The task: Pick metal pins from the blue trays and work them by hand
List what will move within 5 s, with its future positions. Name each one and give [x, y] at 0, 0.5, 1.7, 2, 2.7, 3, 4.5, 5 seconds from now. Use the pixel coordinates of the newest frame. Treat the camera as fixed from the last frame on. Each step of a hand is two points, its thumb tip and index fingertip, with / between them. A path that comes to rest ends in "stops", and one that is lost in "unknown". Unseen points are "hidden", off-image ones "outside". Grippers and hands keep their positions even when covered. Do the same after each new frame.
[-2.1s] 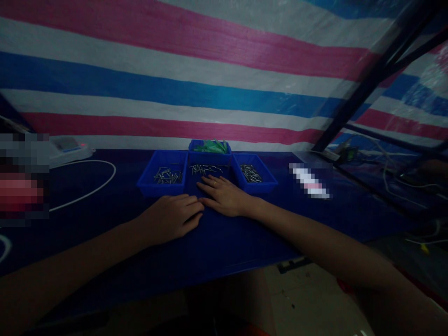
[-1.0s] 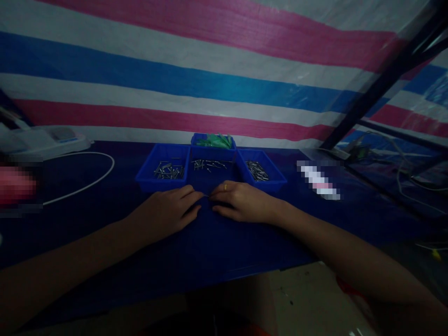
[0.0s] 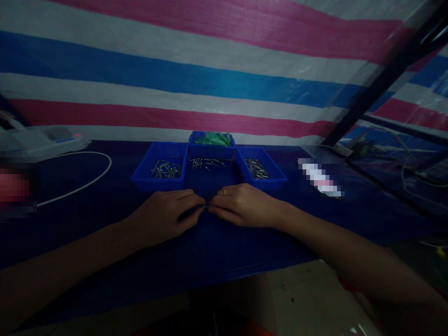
thin metal pin: [207, 206] [206, 207] [200, 190] [205, 192] [208, 201] [209, 204] [205, 195] [205, 203]
left hand: [200, 211]/[204, 207] [202, 212]/[204, 214] [195, 194]/[194, 194] [195, 196]/[197, 196] [198, 205]/[202, 206] [200, 206]/[204, 209] [196, 199]/[197, 198] [197, 207]/[204, 204]
right hand: [213, 213]/[214, 212] [211, 214]/[213, 212] [217, 205]/[215, 196] [215, 222]/[214, 213] [214, 237]/[216, 225] [213, 235]/[214, 225] [213, 201]/[222, 209] [212, 208]/[219, 208]

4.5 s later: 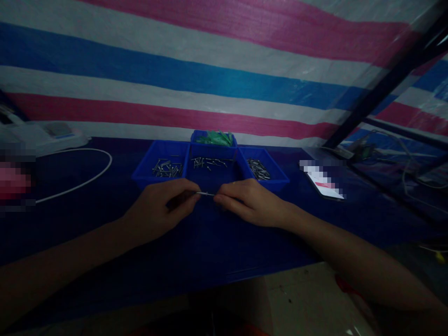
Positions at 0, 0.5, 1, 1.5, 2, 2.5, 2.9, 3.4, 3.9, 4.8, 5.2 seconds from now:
left hand: [198, 198]/[198, 197] [199, 207]/[205, 203] [201, 204]/[199, 203] [200, 201]/[198, 200] [200, 199]/[198, 197] [197, 198]/[197, 191] [198, 213]/[212, 200] [199, 218]/[206, 214] [198, 218]/[202, 215] [195, 207]/[194, 209] [195, 204]/[193, 204]
right hand: [215, 201]/[223, 209] [214, 208]/[220, 208] [216, 200]/[218, 200] [218, 199]/[220, 200] [217, 199]/[219, 201] [216, 214]/[213, 211] [246, 160]/[246, 150] [206, 187]/[202, 180] [209, 185]/[208, 184] [211, 202]/[204, 202] [212, 205]/[216, 207]

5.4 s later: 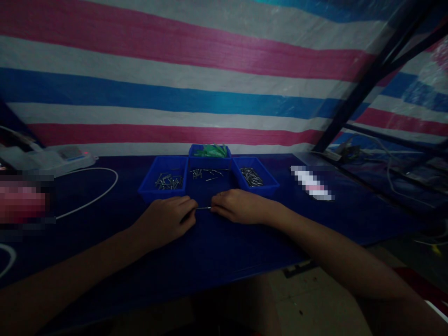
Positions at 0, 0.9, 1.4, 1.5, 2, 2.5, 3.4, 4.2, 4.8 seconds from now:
thin metal pin: [204, 208] [207, 210] [207, 213] [206, 213] [207, 211] [208, 221] [204, 211] [205, 207] [204, 199]
left hand: [192, 212]/[195, 212] [199, 217]/[200, 222] [201, 219]/[200, 224] [200, 222]/[200, 226] [198, 225]/[207, 215] [202, 224]/[206, 224] [196, 218]/[199, 217] [197, 211]/[201, 207] [194, 204]/[192, 211]
right hand: [213, 211]/[217, 213] [213, 211]/[217, 211] [214, 213]/[219, 211] [215, 213]/[220, 211] [214, 217]/[218, 215] [208, 225]/[213, 222] [211, 216]/[215, 216] [210, 213]/[216, 215] [214, 201]/[215, 202]

